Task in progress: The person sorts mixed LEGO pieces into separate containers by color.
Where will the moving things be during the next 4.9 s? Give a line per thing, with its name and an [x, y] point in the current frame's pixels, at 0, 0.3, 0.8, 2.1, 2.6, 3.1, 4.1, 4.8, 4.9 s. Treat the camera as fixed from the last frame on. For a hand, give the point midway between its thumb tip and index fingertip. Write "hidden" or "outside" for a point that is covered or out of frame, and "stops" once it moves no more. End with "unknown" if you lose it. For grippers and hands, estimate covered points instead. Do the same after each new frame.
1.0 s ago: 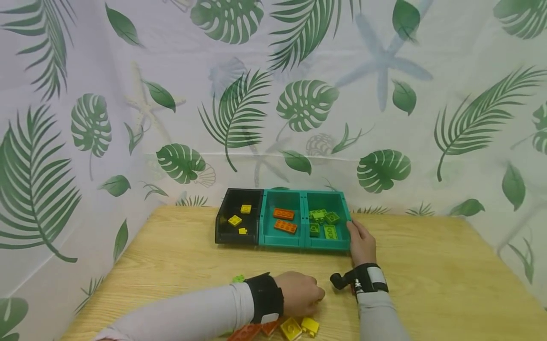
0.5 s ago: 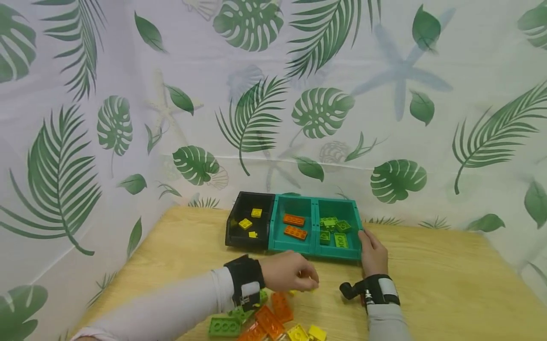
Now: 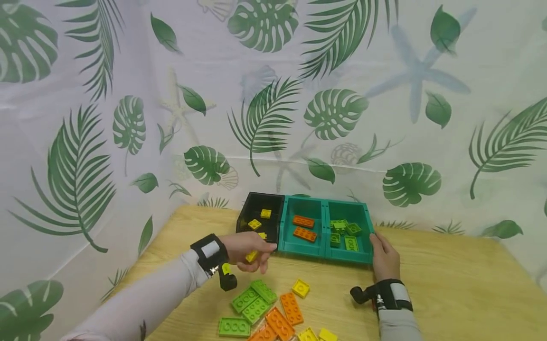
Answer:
small yellow brick: [252, 256] hidden hidden [268, 229] stops
long green brick: [264, 291] [264, 291] [264, 291] [264, 291] [272, 288] [295, 273] hidden hidden hidden
left hand: [275, 246] [271, 238] [287, 219] [299, 268] [290, 285] [318, 265] [362, 239] [373, 233] unknown

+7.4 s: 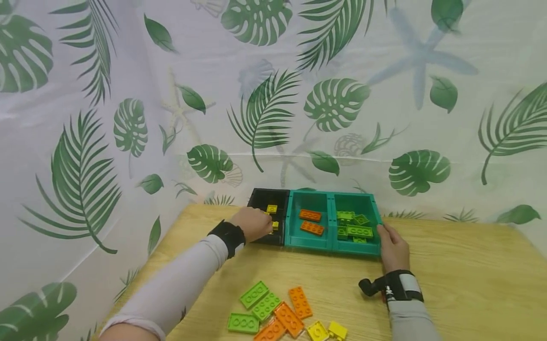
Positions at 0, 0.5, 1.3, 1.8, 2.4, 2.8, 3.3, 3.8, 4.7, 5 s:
long orange brick: [300, 302] [300, 302] [300, 302] [306, 310] hidden hidden hidden hidden [302, 234] [302, 234]
left hand: [276, 222] [287, 217] [300, 224] [320, 299] [317, 278] [319, 267] [325, 223] [328, 221] [306, 248] [283, 278]

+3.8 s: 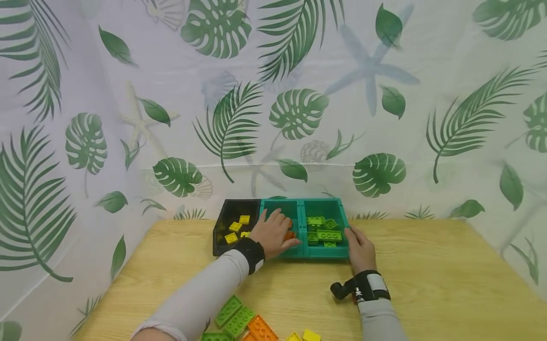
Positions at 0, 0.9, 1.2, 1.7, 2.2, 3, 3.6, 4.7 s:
long green brick: [228, 311] [228, 311] [228, 311] [232, 298] hidden hidden [332, 242] [332, 242]
long green brick: [239, 322] [239, 322] [239, 322] [239, 322] [239, 322] [239, 322] [239, 322] [251, 292]
left hand: [300, 225] [279, 254] [257, 288] [244, 292] [291, 249] [348, 225] [322, 221] [266, 286]

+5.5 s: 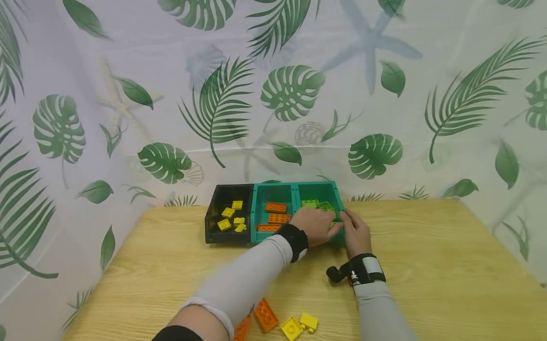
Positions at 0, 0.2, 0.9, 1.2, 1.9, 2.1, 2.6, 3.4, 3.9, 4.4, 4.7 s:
small yellow brick: [309, 322] [309, 322] [309, 322] [309, 322] [301, 291] [288, 286] hidden hidden hidden [229, 205] [229, 205]
left hand: [336, 221] [340, 217] [326, 236] [325, 287] [305, 284] [291, 276] [237, 230] [249, 206] [252, 204] [281, 289] [279, 297]

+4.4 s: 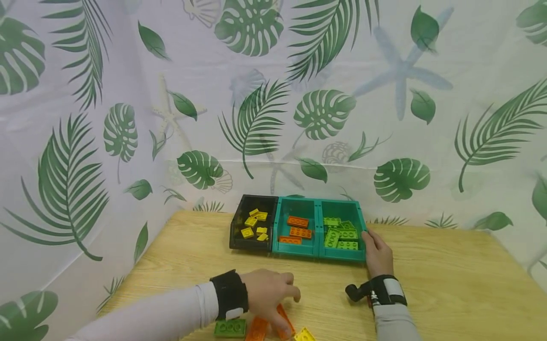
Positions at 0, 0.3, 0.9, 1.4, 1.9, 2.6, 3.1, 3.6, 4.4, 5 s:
long orange brick: [284, 321] [285, 320] hidden hidden hidden [298, 236] stops
long orange brick: [257, 330] [257, 330] [257, 330] [257, 330] [257, 330] [257, 330] [275, 323] hidden hidden [299, 222]
left hand: [300, 300] [297, 309] [306, 234] [321, 235] [323, 223] [283, 294] [291, 311] [306, 242] [324, 228] [298, 260]

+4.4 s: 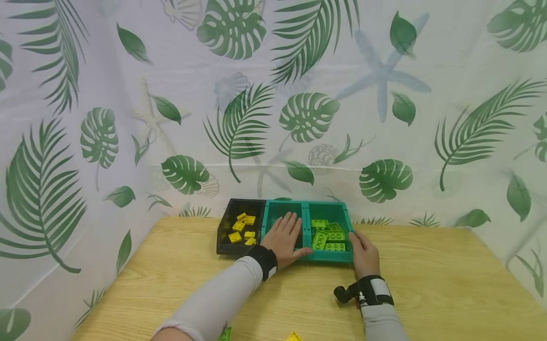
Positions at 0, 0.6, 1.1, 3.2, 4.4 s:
left hand: [312, 229] [286, 263] [234, 244] unknown

